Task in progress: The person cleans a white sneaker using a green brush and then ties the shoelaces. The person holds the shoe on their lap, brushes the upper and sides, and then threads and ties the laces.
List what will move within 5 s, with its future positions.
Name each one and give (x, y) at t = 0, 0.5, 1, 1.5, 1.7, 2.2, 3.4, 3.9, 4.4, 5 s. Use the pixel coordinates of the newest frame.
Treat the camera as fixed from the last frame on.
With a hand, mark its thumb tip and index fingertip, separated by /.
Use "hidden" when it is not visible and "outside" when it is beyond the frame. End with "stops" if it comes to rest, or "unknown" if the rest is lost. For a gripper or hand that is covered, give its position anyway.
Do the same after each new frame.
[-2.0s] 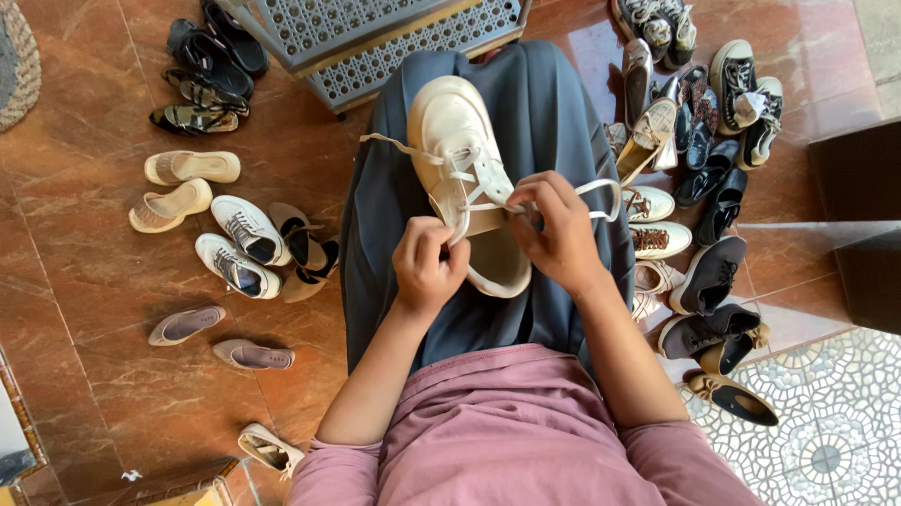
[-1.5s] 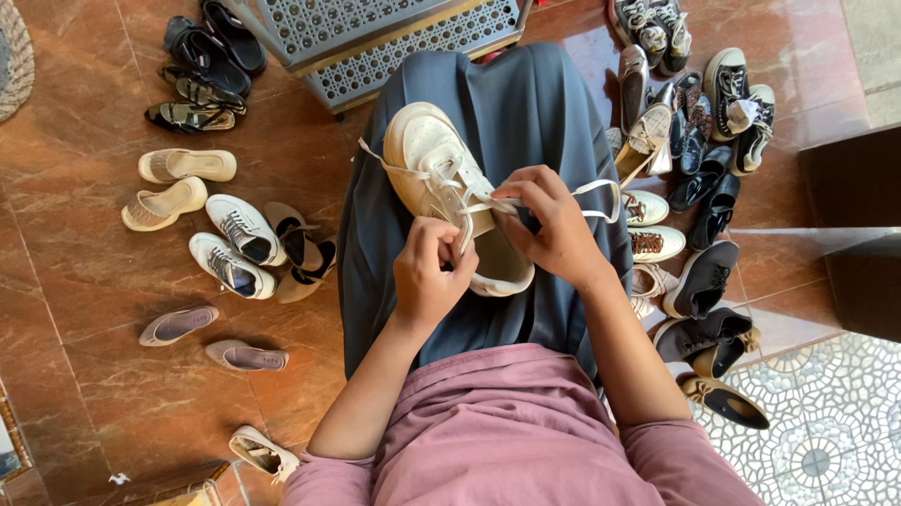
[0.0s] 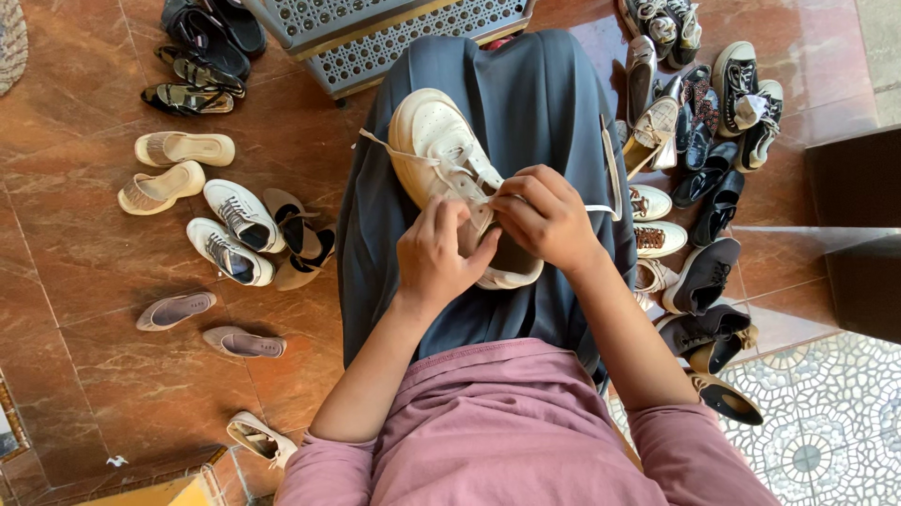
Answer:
white shoelace: (476, 201) (474, 204) (470, 208) (464, 204) (462, 199) (463, 197) (462, 195) (463, 195) (459, 186) (442, 134)
left hand: (491, 227)/(463, 219) (464, 235)/(461, 201) (461, 239)/(463, 214) (455, 241)/(458, 214) (452, 242)/(451, 216) (451, 244)/(463, 212) (462, 238)/(490, 208) (464, 239)/(496, 208) (453, 230)/(448, 215) (423, 172)/(429, 161)
right hand: (497, 211)/(497, 199) (494, 215)/(492, 204) (495, 221)/(481, 205) (500, 217)/(484, 200) (495, 217)/(497, 188) (507, 207)/(496, 197) (495, 198)/(516, 213) (513, 196)/(507, 196) (501, 222)/(498, 176) (487, 163)/(498, 135)

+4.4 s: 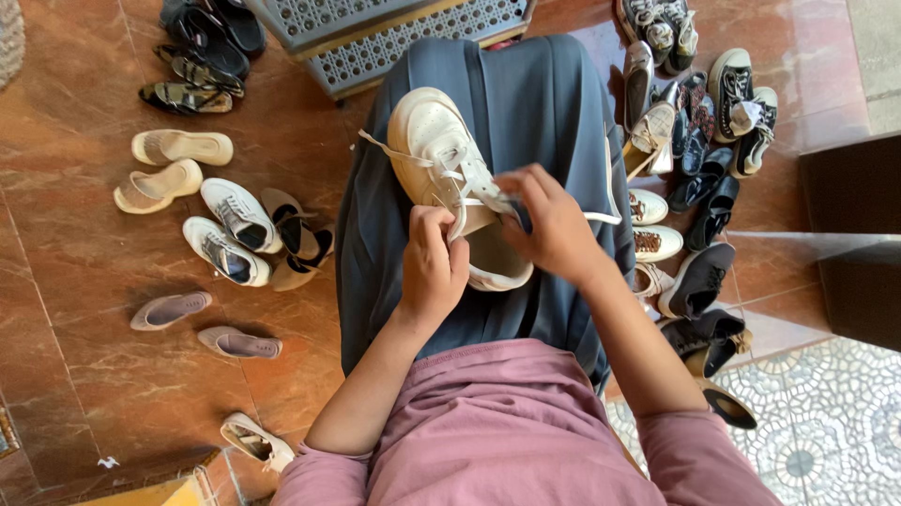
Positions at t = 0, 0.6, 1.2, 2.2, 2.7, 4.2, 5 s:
white sneaker: (458, 186) (474, 189) (478, 193) (459, 203) (477, 221) (483, 200) (491, 194)
white shoelace: (462, 191) (446, 141) (425, 108) (340, 135) (401, 107) (493, 156) (511, 155)
left hand: (455, 235)/(451, 219) (425, 178)/(431, 166) (435, 111)/(441, 106) (214, 125)/(217, 111) (404, 128)/(414, 108) (480, 160)/(487, 146) (505, 172)/(507, 170)
right hand: (503, 227)/(500, 182) (489, 170)/(500, 142) (472, 160)/(480, 115) (432, 131)/(427, 122) (418, 161)/(410, 137) (486, 167)/(523, 138) (524, 170)/(542, 133)

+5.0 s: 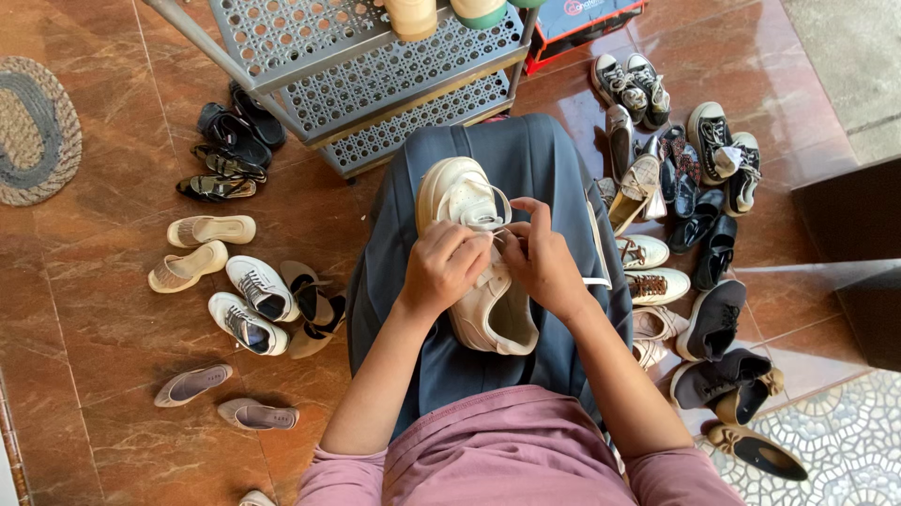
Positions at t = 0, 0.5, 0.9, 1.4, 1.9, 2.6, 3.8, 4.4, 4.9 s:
white shoelace: (493, 225) (497, 221) (498, 223) (500, 222) (496, 225) (544, 221) (537, 244) (497, 238) (512, 245)
left hand: (487, 240)/(487, 238) (488, 247)/(489, 242) (489, 245)/(487, 243) (493, 245)/(491, 245) (490, 245)/(494, 233) (498, 290)/(453, 243) (448, 272)/(455, 264) stops
right hand: (508, 237)/(520, 204) (510, 239)/(518, 209) (514, 238)/(520, 208) (511, 238)/(521, 209) (504, 230)/(498, 230) (665, 208)/(656, 217) (591, 254)/(595, 249) (508, 239)/(509, 235) (541, 256)/(546, 252)

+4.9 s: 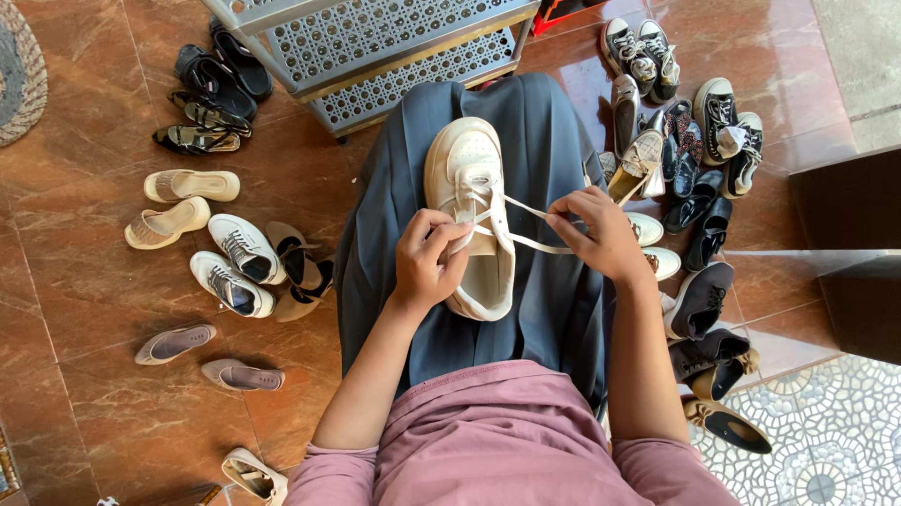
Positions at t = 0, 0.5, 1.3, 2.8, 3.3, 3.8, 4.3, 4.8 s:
white shoelace: (524, 208) (491, 199) (502, 201) (489, 203) (500, 207) (556, 198) (615, 184) (629, 171)
left hand: (458, 236)/(466, 224) (472, 232)/(472, 218) (488, 183)/(487, 191) (482, 229)/(470, 221) (471, 236)/(465, 230) (531, 217)/(530, 189) (547, 196)/(548, 191) (490, 189)/(498, 186)
right hand: (552, 221)/(557, 217) (503, 204)/(502, 187) (512, 194)/(514, 194) (502, 191)/(506, 189) (519, 196)/(532, 218) (607, 204)/(588, 216) (754, 179)/(746, 175) (799, 185)/(809, 157)

